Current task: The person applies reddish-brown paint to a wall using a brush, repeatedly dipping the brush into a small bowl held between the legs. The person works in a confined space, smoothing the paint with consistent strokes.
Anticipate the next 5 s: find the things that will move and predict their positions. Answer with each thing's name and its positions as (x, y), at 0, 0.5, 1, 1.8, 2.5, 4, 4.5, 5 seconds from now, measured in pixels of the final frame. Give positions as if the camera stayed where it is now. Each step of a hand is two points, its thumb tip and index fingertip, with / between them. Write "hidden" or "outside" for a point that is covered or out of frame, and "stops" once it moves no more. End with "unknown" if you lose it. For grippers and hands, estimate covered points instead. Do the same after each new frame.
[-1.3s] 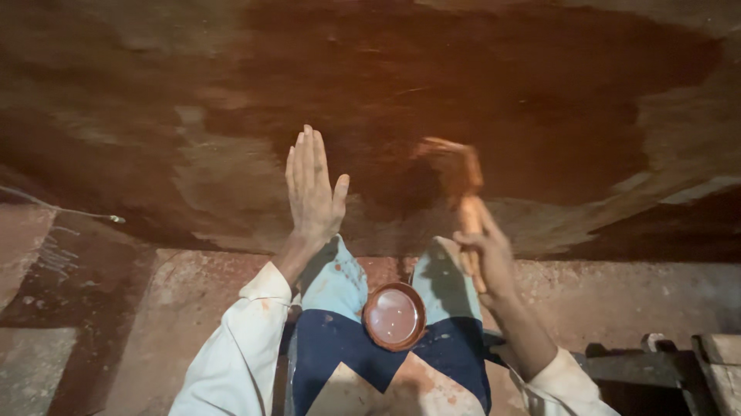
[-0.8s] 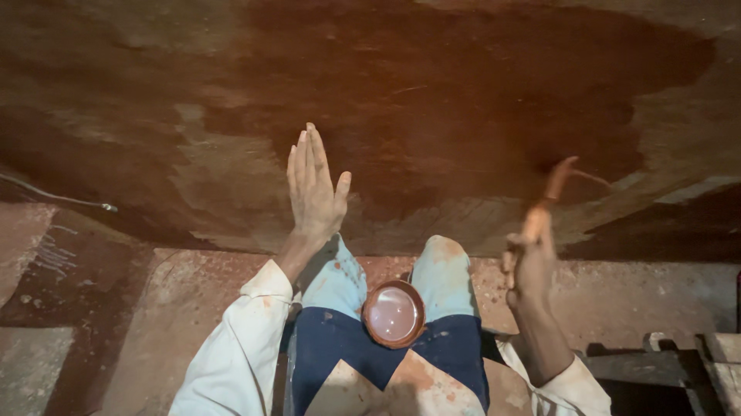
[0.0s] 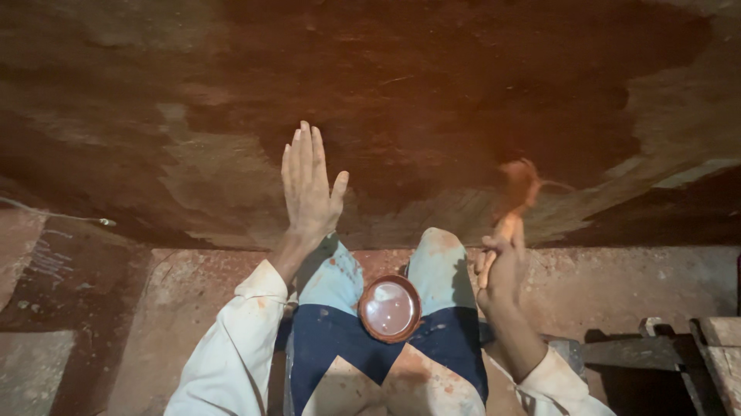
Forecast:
paintbrush with wooden handle: (509, 217) (388, 214) (434, 198) (391, 188) (635, 178) (372, 160) (525, 180) (640, 184)
left hand: (345, 171)/(311, 128) (334, 167)/(304, 127) (324, 165)/(295, 124) (315, 160)/(278, 118) (336, 160)/(303, 112) (284, 150)/(242, 115) (299, 154)/(261, 118) (308, 156)/(271, 119)
right hand: (488, 243)/(513, 212) (389, 257)/(395, 220) (421, 242)/(436, 205) (396, 251)/(404, 190) (602, 208)/(640, 172) (361, 217)/(379, 154) (517, 223)/(522, 184) (612, 215)/(646, 176)

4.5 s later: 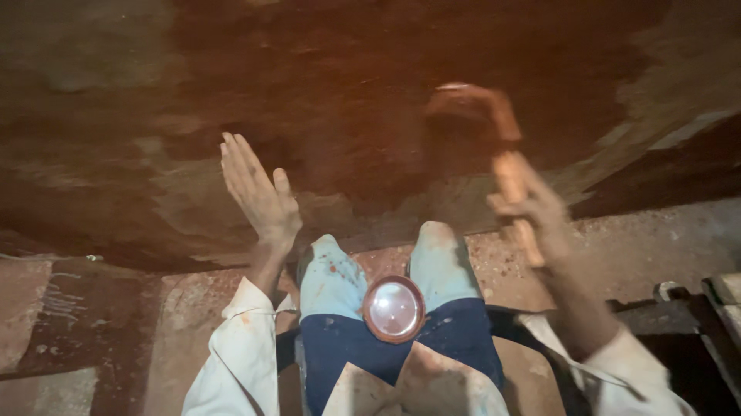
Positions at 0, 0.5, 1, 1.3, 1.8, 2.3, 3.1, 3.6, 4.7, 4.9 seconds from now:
paintbrush with wooden handle: (509, 162) (627, 150) (352, 194) (430, 175) (658, 175) (417, 198) (663, 157) (473, 185) (597, 179) (558, 179)
right hand: (505, 207)/(508, 166) (602, 186)/(633, 141) (366, 243)/(357, 177) (439, 226)/(437, 176) (636, 208)/(666, 163) (421, 247)/(424, 197) (649, 199)/(660, 150) (461, 223)/(461, 206) (578, 209)/(606, 169) (534, 202)/(545, 178)

